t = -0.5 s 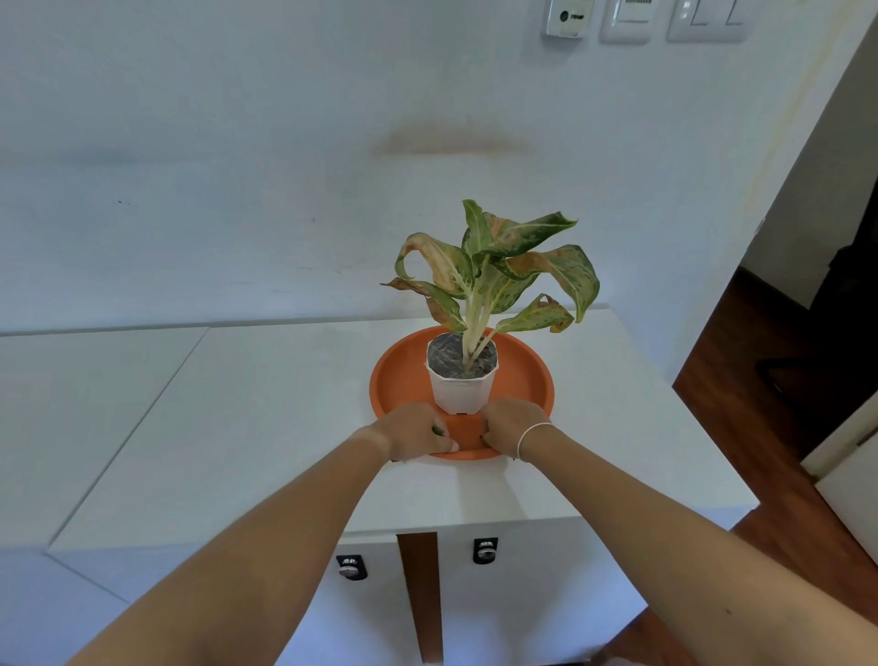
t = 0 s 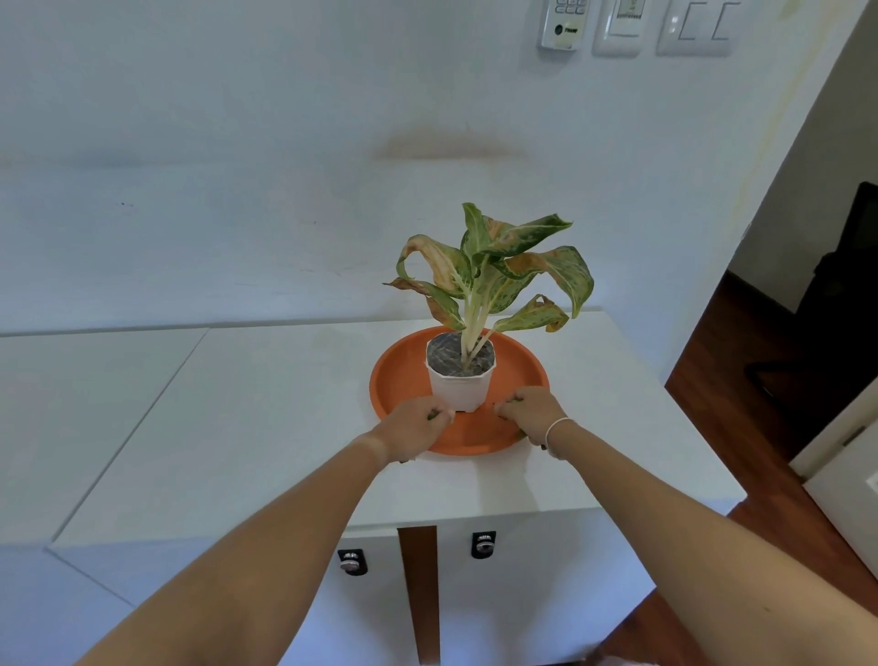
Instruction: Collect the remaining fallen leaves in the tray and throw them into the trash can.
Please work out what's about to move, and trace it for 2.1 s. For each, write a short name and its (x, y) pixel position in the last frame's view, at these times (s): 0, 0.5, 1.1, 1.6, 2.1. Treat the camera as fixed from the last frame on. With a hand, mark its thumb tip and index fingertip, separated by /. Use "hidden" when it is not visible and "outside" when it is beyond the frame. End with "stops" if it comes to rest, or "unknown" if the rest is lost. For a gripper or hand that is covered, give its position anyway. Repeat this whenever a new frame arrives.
bunch of green leaf pieces: (434, 413) (520, 452) (782, 597) outside outside
bunch of green leaf pieces: (517, 398) (618, 449) outside outside outside
left hand: (453, 408)/(441, 429) (540, 387)/(526, 419) (785, 576)/(786, 572) outside outside
right hand: (497, 405)/(504, 415) (595, 412)/(603, 424) (867, 609)/outside outside outside

